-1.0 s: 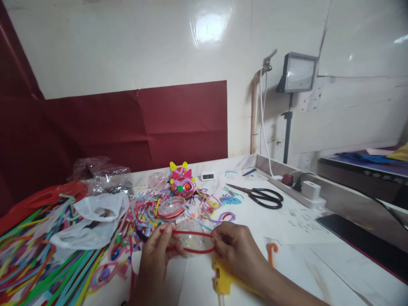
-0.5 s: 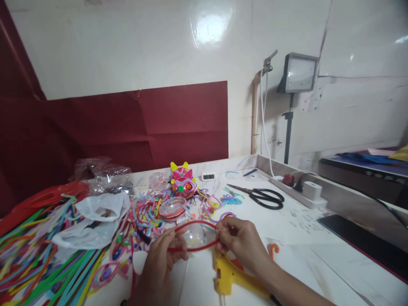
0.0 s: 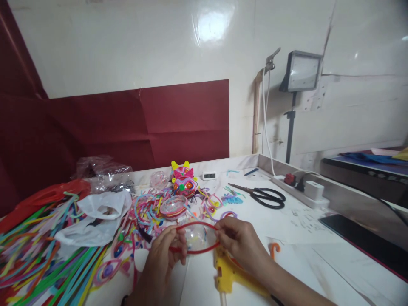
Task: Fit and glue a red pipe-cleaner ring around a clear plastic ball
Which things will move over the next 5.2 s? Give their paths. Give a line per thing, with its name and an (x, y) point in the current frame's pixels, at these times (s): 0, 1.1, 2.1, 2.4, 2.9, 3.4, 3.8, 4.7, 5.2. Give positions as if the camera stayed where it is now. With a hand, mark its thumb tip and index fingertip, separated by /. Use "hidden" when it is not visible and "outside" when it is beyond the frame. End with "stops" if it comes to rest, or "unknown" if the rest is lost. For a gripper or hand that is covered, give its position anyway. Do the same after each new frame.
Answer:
red pipe cleaner: (196, 238) (200, 239) (198, 241) (198, 241) (200, 235) (199, 233) (200, 236) (208, 243) outside
yellow hot glue gun: (229, 273) (229, 273) (229, 273) (229, 273) (229, 273) (229, 273) (229, 273) (248, 261) (262, 230)
left hand: (181, 230)/(183, 235) (183, 227)/(182, 221) (177, 233)/(178, 217) (176, 232)/(179, 221) (178, 231)/(183, 234) (179, 226)/(176, 241) (182, 225)/(181, 235) (187, 230)/(184, 235) (221, 279)/(219, 294)
right hand: (219, 233)/(216, 238) (218, 233)/(209, 234) (222, 242)/(211, 245) (220, 240)/(210, 243) (214, 228)/(213, 228) (217, 226)/(216, 219) (217, 228)/(216, 223) (279, 268)/(268, 263) (281, 243)/(284, 236)

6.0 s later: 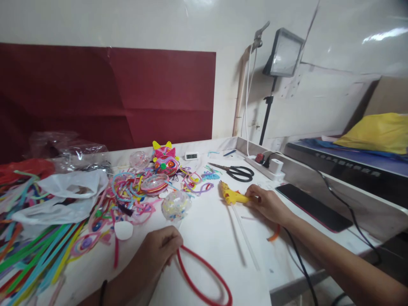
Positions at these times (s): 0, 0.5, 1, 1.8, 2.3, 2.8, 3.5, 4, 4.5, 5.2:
red pipe cleaner: (205, 277) (204, 238) (204, 236) (231, 232) (226, 228) (222, 224) (226, 227) (215, 247) (218, 250) (234, 249)
left hand: (183, 238)/(178, 252) (191, 240)/(186, 241) (183, 250)/(187, 248) (181, 259)/(183, 264) unknown
right hand: (249, 202)/(247, 198) (211, 256)/(213, 259) (204, 250)/(204, 263) (201, 252)/(205, 261) unknown

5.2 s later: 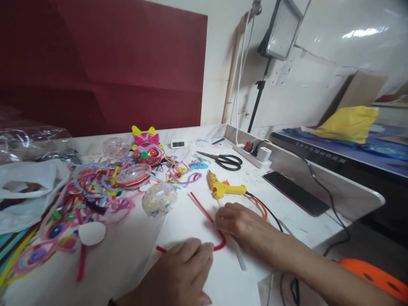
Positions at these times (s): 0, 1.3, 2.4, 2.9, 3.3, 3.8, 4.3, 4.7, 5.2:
red pipe cleaner: (222, 243) (221, 244) (221, 246) (214, 229) (214, 237) (206, 249) (194, 241) stops
left hand: (208, 299)/(214, 261) (209, 282)/(211, 257) (206, 290)/(214, 260) (205, 286)/(214, 259) (202, 239)/(214, 235) (202, 219)/(200, 223) (181, 225)/(175, 239) (171, 232)/(171, 246) (167, 234)/(173, 238)
right hand: (218, 230)/(219, 240) (207, 228)/(213, 229) (224, 233)/(224, 239) (222, 242)/(225, 250) (218, 241)/(223, 248) (221, 240)/(225, 248) (223, 241)/(226, 251) stops

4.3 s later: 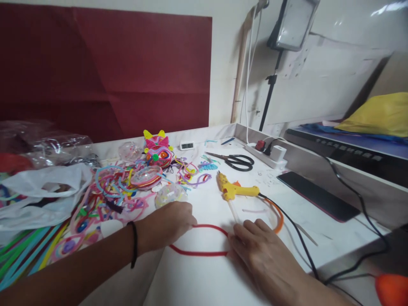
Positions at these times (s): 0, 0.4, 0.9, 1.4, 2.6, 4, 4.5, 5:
red pipe cleaner: (205, 241) (204, 244) (204, 243) (202, 244) (204, 250) (207, 244) stops
left hand: (191, 225)/(186, 238) (182, 231)/(182, 245) (178, 233)/(184, 237) (178, 241)/(188, 246) (184, 260)/(187, 248) (180, 244)/(183, 250) (181, 240)/(185, 249) (181, 238)/(183, 248)
right hand: (235, 243)/(238, 254) (235, 244)/(236, 255) (232, 243)/(237, 254) (233, 244)/(237, 256) (232, 241)/(235, 253) (234, 245)/(238, 256) (239, 239)/(232, 248) (237, 237)/(234, 247)

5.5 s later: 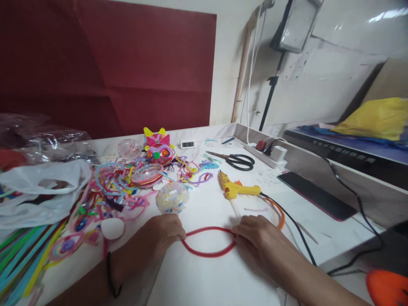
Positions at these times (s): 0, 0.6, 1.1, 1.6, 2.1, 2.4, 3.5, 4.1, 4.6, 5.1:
red pipe cleaner: (209, 241) (209, 241) (224, 241) (227, 241) (228, 253) (223, 260) (207, 271) (189, 259) stops
left hand: (184, 233)/(183, 246) (183, 232)/(179, 246) (179, 232)/(176, 247) (179, 234)/(178, 246) (174, 233)/(179, 239) (172, 230)/(178, 237) (188, 230)/(186, 225) (186, 222)/(190, 230) (183, 213)/(183, 215) (184, 216)/(181, 230)
right hand: (239, 235)/(233, 244) (238, 235)/(234, 247) (236, 227)/(231, 233) (223, 202)/(216, 205) (213, 223)/(209, 224) (189, 255)/(196, 245) (177, 255)/(187, 245) (179, 239)/(187, 239) (192, 218)/(191, 216) (189, 221)/(188, 226)

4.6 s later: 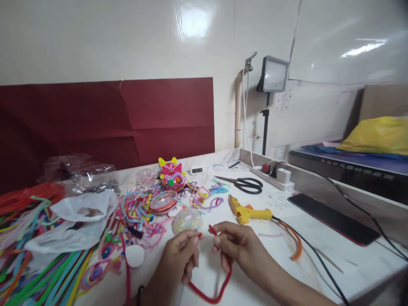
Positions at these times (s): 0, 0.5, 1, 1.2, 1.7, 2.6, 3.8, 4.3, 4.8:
red pipe cleaner: (212, 281) (211, 284) (208, 284) (208, 284) (213, 285) (215, 286) (191, 265) stops
left hand: (201, 235)/(201, 240) (203, 239)/(200, 255) (204, 243)/(204, 243) (204, 243)/(204, 244) (205, 247)/(204, 246) (206, 247)/(201, 252) (187, 247)/(182, 257) unknown
right hand: (211, 237)/(208, 239) (207, 243)/(207, 250) (205, 246)/(209, 252) (205, 246)/(210, 253) (205, 251)/(209, 257) (207, 250)/(208, 258) (254, 201)/(254, 205) (287, 211)/(283, 213) (272, 220)/(252, 211)

